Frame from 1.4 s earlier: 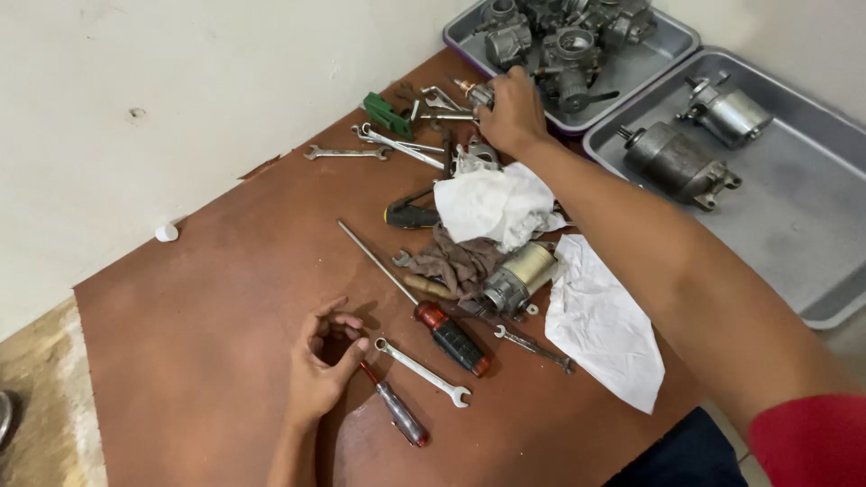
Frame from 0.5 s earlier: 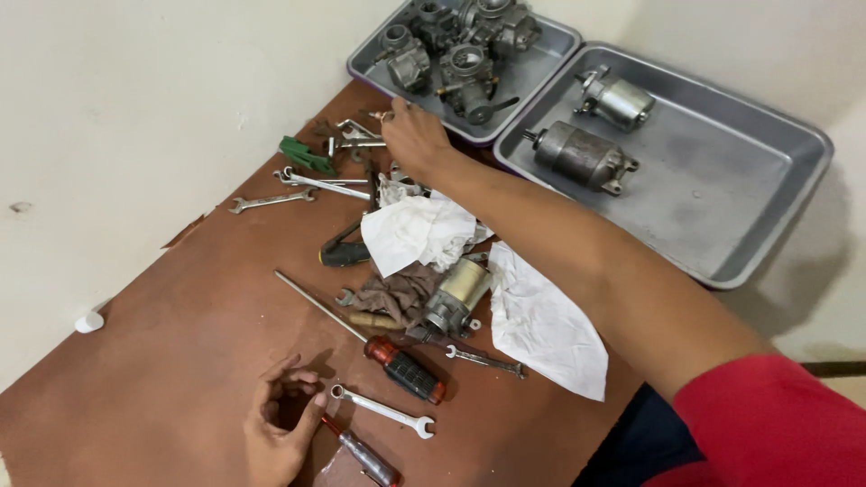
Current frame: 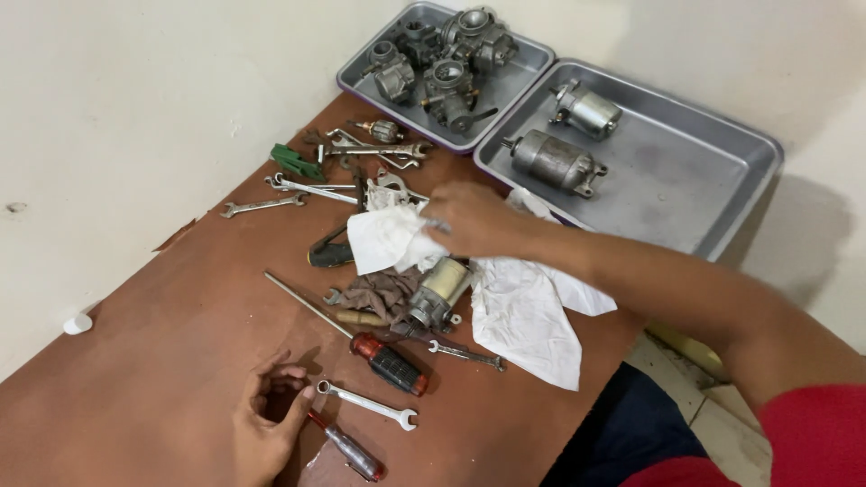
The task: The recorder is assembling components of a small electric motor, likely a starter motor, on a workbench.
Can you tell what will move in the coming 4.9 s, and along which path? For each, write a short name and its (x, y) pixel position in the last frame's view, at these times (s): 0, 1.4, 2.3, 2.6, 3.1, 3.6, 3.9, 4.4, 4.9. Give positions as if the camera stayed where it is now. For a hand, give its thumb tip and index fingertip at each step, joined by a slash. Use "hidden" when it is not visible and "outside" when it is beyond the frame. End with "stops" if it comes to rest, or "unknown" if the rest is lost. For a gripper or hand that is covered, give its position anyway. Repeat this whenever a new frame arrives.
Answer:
right hand: (428, 229)/(425, 220) (543, 127)/(556, 145) (568, 104)/(565, 108) (553, 123)/(559, 120) (538, 150)/(555, 126) (532, 164)/(554, 128) stops

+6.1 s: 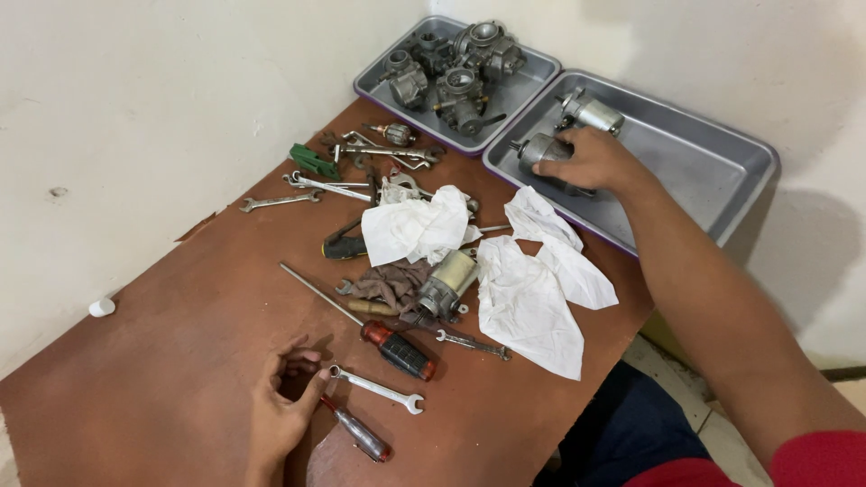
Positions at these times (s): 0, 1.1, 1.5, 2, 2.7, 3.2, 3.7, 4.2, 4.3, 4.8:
starter motor with pale gold casing: (448, 283) (448, 283) (448, 283) (448, 283) (451, 281) (422, 278) (388, 287) stops
left hand: (327, 377)/(310, 339) (328, 377)/(310, 338) (329, 376)/(310, 338) (329, 374)/(311, 337) (331, 371)/(312, 334) (330, 370)/(310, 332) (327, 372)/(307, 331) (327, 373)/(305, 331) (329, 373)/(306, 331) (327, 362)/(293, 324)
right hand: (538, 172)/(563, 140) (541, 179)/(563, 140) (541, 183)/(562, 139) (538, 175)/(552, 128) (480, 288)/(455, 260) (446, 291)/(423, 259) (407, 301)/(392, 269) (407, 311)/(394, 271) (410, 310)/(396, 269) (398, 304)/(387, 259)

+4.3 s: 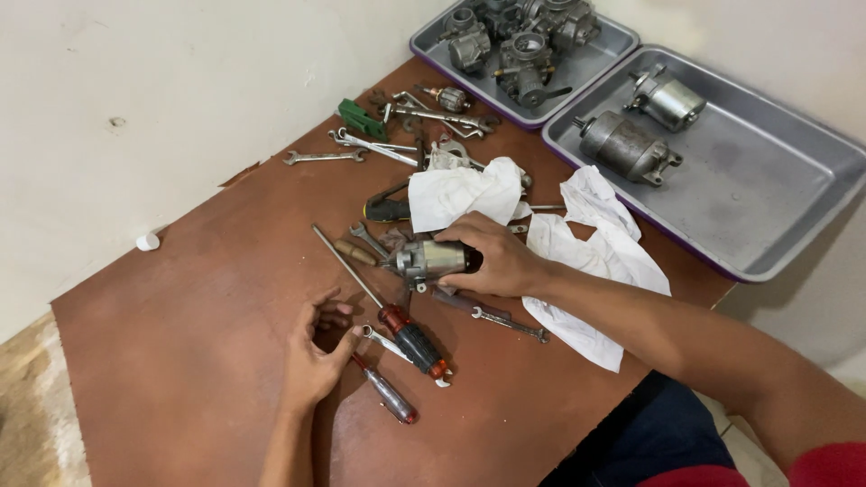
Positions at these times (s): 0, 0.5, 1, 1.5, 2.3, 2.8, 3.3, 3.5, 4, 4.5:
starter motor with pale gold casing: (434, 260) (433, 254) (425, 275) (417, 274) stops
left hand: (360, 334)/(341, 290) (359, 324)/(330, 282) (409, 340)/(363, 284) (437, 309)/(385, 257) (439, 290)/(417, 257) (441, 292)/(419, 263) stops
right hand: (447, 282)/(439, 239) (437, 275)/(430, 228) (435, 303)/(422, 252) (424, 303)/(417, 249) (412, 250)/(395, 247) (406, 250)/(398, 246) (401, 265)/(412, 252) (406, 256)/(404, 254) (406, 246)/(400, 250) (403, 254)/(407, 253)

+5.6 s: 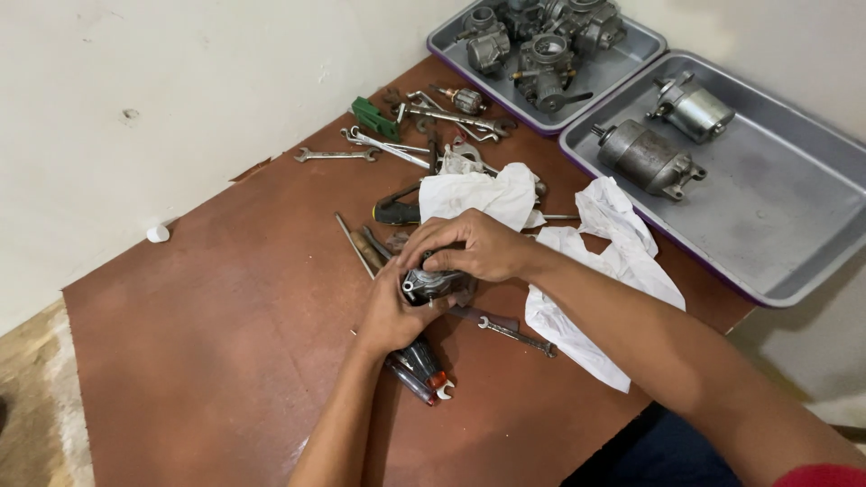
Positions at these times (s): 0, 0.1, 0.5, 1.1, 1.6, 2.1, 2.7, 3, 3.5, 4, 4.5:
starter motor with pale gold casing: (429, 281) (427, 282) (429, 282) (428, 281) (425, 279) (424, 280) (422, 271) (423, 270) (402, 258) (343, 249) (314, 259)
left hand: (457, 300)/(437, 269) (456, 302)/(435, 272) (457, 302)/(430, 276) (458, 302)/(433, 272) (460, 299)/(434, 255) (454, 305)/(433, 266) (453, 299)/(431, 266) (454, 302)/(430, 265) (441, 273)/(424, 259) (337, 234)/(362, 241) (282, 244)/(326, 239)
right hand: (425, 269)/(410, 267) (422, 277)/(418, 264) (418, 277)/(426, 260) (419, 273)/(425, 260) (416, 267)/(411, 260) (415, 273)/(416, 262) (428, 289)/(406, 250) (442, 280)/(414, 253) (425, 251)/(403, 222) (446, 226)/(436, 221) (483, 255)/(478, 254)

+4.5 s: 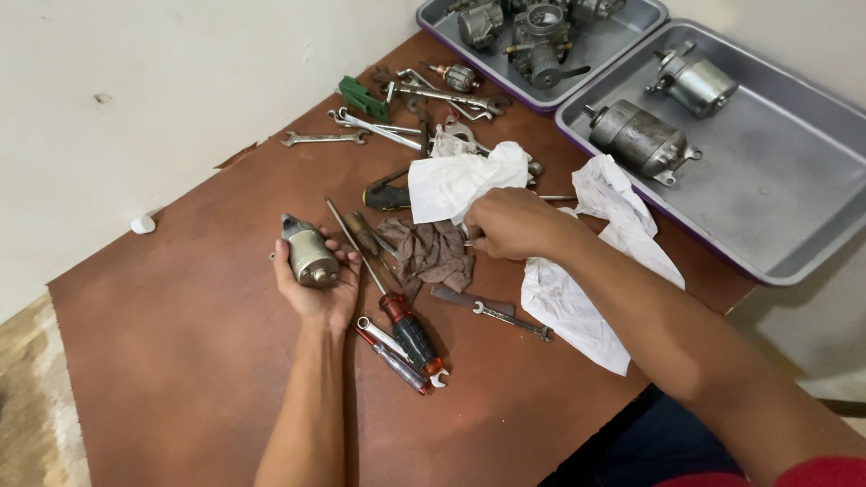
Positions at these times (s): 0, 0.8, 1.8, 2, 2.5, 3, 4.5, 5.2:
dirty brown rag: (432, 254) (418, 253) (406, 279) stops
small dark wrench: hidden hidden hidden hidden (517, 209) (518, 210) (348, 247) (333, 249)
left hand: (273, 238)/(319, 231) (268, 243)/(317, 227) (268, 241)/(317, 227) (267, 242)/(316, 227) (269, 241)/(319, 226) (270, 240)/(319, 226) (284, 232)/(326, 225) (290, 228)/(324, 225)
right hand: (481, 242)/(477, 241) (453, 284)/(459, 274) (459, 186)/(450, 171) (493, 193)/(474, 184) (530, 217)/(531, 212) (540, 224)/(536, 217) (367, 237)/(355, 237) (338, 244)/(328, 245)

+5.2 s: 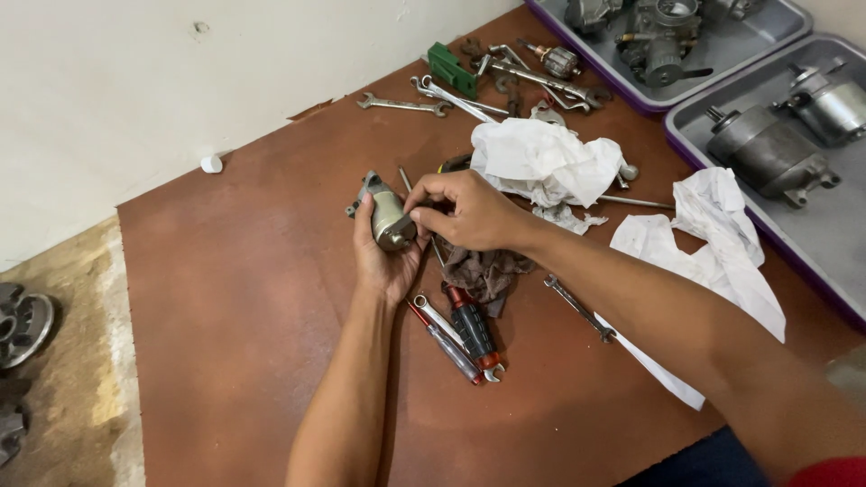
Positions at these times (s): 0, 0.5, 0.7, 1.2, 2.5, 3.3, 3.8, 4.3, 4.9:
starter motor with pale gold casing: (386, 214) (387, 213) (386, 212) (381, 212) (389, 213) (390, 212) (391, 211) (415, 201) (461, 226)
small dark wrench: (410, 221) (406, 225) (407, 224) (409, 221) (424, 221) (424, 214) (428, 208) (442, 189) (490, 201)
left hand: (365, 192)/(396, 196) (365, 187)/(399, 198) (363, 186)/(398, 197) (355, 190)/(389, 197) (368, 194)/(391, 202) (368, 190)/(387, 199) (379, 190)/(393, 199) (401, 203)/(405, 190) (427, 206)/(433, 198)
right hand: (416, 216)/(406, 216) (408, 223)/(394, 202) (405, 219)/(385, 195) (397, 223)/(401, 209) (424, 221)/(422, 209) (437, 217)/(429, 217) (439, 200)/(431, 202) (428, 228)/(436, 192) (485, 249)/(485, 213)

